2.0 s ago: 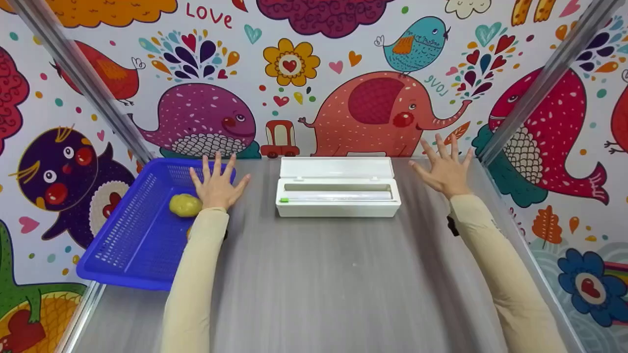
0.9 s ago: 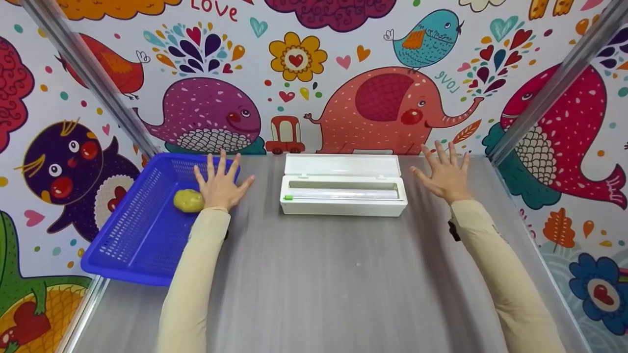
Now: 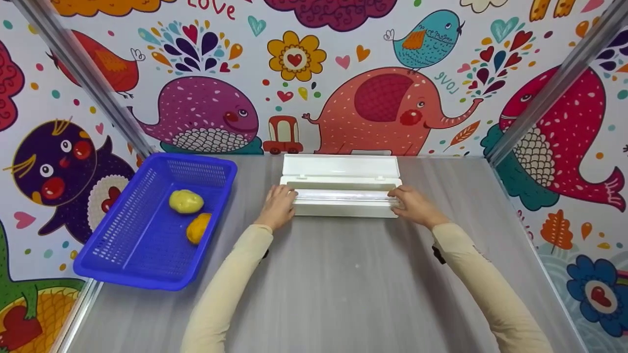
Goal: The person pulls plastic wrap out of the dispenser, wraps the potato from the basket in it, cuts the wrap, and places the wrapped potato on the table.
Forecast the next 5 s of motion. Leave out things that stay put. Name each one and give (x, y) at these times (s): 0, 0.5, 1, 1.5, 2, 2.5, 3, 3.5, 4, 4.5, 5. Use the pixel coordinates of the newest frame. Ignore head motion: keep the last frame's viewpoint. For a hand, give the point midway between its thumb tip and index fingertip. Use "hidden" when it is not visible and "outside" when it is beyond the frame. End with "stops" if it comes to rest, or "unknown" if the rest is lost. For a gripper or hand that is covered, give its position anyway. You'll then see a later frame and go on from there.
left hand: (293, 205) (297, 204) (297, 201) (297, 199) (294, 194) (295, 191) (295, 192) (295, 190) (295, 187) stops
right hand: (390, 207) (389, 205) (389, 203) (387, 202) (387, 196) (388, 195) (389, 193) (391, 192) (392, 191) stops

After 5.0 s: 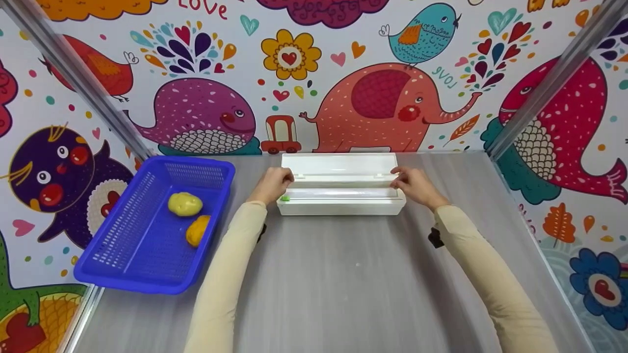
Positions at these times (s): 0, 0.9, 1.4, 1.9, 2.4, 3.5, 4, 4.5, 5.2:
clear plastic wrap: (341, 188) (342, 187) (342, 186) (342, 185) (342, 183) (342, 180) (343, 178) stops
left hand: (291, 185) (290, 184) (290, 182) (289, 182) (289, 179) (287, 173) (287, 171) (286, 168) (286, 163)
right hand: (392, 184) (392, 184) (394, 184) (394, 183) (395, 181) (396, 176) (397, 174) (398, 172) (400, 167)

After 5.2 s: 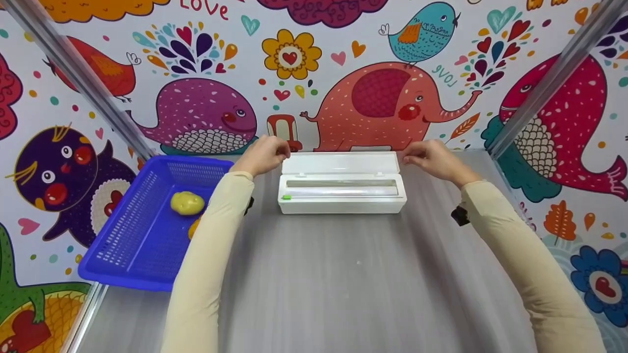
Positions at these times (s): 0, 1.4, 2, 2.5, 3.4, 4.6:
clear plastic wrap: (344, 173) (346, 170) (346, 167) (346, 164) (346, 159) (347, 154)
left hand: (287, 162) (287, 154) (287, 151) (286, 145) (285, 134) (282, 125)
right hand: (400, 165) (405, 159) (407, 152) (407, 147) (413, 138) (416, 131)

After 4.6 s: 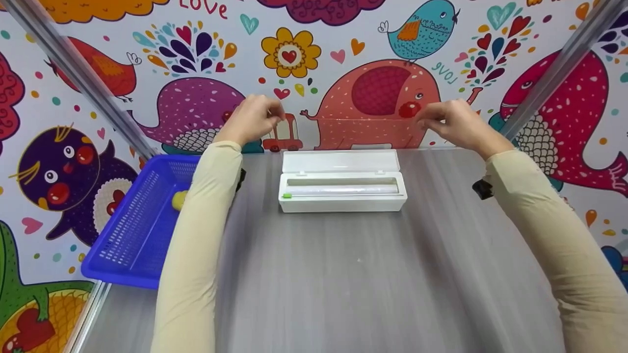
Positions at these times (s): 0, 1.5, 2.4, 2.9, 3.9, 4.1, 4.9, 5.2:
clear plastic wrap: (346, 152) (346, 144) (350, 152) (351, 192) (346, 249) stops
left hand: (282, 123) (276, 113) (279, 129) (283, 200) (289, 297) unknown
right hand: (415, 128) (417, 111) (426, 131) (428, 198) (401, 300) stops

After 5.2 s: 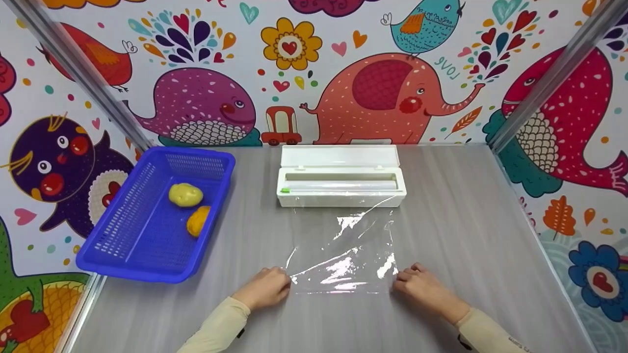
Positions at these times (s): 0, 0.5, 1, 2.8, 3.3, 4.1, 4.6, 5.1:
orange-brown potato: (198, 221) (198, 221) (198, 221) (198, 221) (201, 216) (195, 207) (211, 193) (261, 207)
left hand: (286, 295) (288, 303) (284, 305) (200, 211) (205, 218) (199, 212) (216, 196) (266, 212)

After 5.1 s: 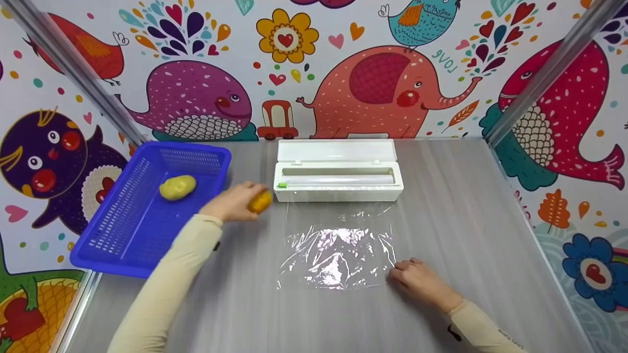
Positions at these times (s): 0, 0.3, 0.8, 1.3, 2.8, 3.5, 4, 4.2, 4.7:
clear plastic wrap: (338, 241) (338, 241) (338, 241) (338, 241) (338, 241) (340, 237) (339, 234) (340, 234) (341, 229)
orange-brown potato: (258, 202) (296, 230) (340, 249) stops
left hand: (263, 207) (299, 236) (341, 256) (344, 261) (351, 257) (314, 277) (309, 281) (307, 278) (302, 265)
right hand: (393, 282) (393, 283) (392, 281) (393, 283) (393, 284) (395, 276) (394, 259) (392, 257) (393, 249)

